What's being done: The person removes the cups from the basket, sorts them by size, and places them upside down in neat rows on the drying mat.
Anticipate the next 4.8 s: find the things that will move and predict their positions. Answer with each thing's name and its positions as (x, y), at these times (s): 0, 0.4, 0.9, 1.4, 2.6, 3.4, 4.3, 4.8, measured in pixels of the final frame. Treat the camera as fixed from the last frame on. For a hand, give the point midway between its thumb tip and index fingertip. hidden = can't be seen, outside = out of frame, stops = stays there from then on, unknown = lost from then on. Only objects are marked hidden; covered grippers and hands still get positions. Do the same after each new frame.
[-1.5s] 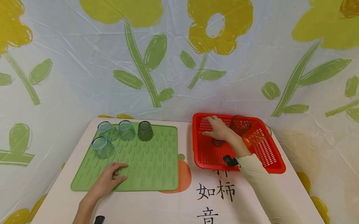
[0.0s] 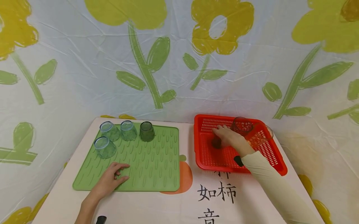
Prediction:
short dark gray glass cup: (218, 141) (215, 142) (213, 141) (207, 138) (181, 150) (175, 149) (165, 155) (162, 152)
left hand: (129, 172) (131, 171) (143, 163) (159, 154) (176, 147) (167, 144) (162, 146) (142, 150)
right hand: (217, 139) (213, 142) (213, 142) (207, 139) (182, 151) (177, 150) (165, 154) (162, 152)

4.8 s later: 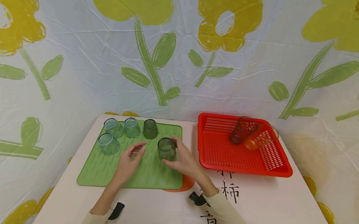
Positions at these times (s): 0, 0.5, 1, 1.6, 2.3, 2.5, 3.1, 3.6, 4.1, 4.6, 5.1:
short dark gray glass cup: (167, 149) (159, 144) (150, 140) (143, 139) (135, 140) (133, 141) (130, 143) (129, 143) stops
left hand: (146, 147) (119, 145) (97, 144) (91, 149) stops
right hand: (166, 150) (158, 144) (149, 140) (142, 139) (134, 140) (133, 140) (130, 143) (128, 144) (128, 144) (127, 146) (131, 147)

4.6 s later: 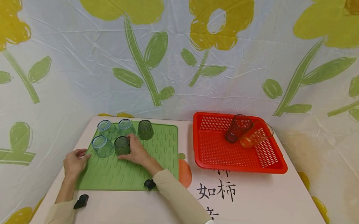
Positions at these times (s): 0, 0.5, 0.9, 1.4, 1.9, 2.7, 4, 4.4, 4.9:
right hand: (121, 148) (126, 149) (134, 148) (143, 146) (157, 135) (185, 124) (229, 126) (234, 127) (235, 129)

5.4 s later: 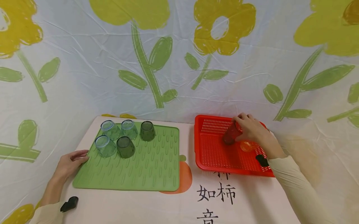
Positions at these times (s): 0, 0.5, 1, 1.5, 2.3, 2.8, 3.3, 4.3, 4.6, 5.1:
tall dark gray glass tumbler: (233, 133) (234, 133) (231, 133) (226, 130) (214, 131) (200, 136) (186, 140) (171, 146) (168, 145) (164, 148)
left hand: (87, 156) (84, 155) (88, 155) (98, 152) (124, 147) (141, 147) (155, 143) (156, 138) (156, 139) (160, 144)
right hand: (235, 131) (237, 131) (236, 131) (231, 130) (220, 132) (206, 138) (193, 141) (179, 149) (174, 151) (165, 153)

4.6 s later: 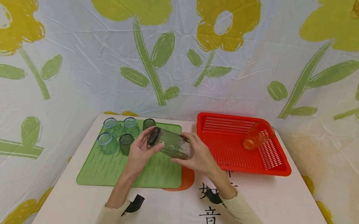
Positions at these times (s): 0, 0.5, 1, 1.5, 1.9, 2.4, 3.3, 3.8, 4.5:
tall dark gray glass tumbler: (170, 143) (166, 146) (162, 148) (157, 151) (149, 152) (140, 150) (118, 152) (107, 156) (99, 161)
left hand: (158, 137) (162, 142) (153, 143) (127, 142) (107, 141) (89, 143) (91, 147) stops
right hand: (176, 149) (167, 150) (160, 152) (155, 155) (147, 157) (138, 156) (117, 157) (108, 158) (100, 164)

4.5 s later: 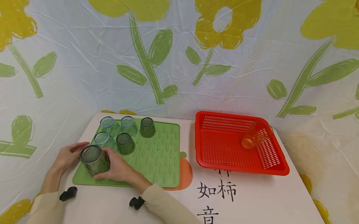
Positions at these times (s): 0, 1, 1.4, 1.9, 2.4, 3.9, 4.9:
right hand: (96, 164) (91, 166) (93, 167) (96, 167) (106, 170) (147, 150) (183, 129)

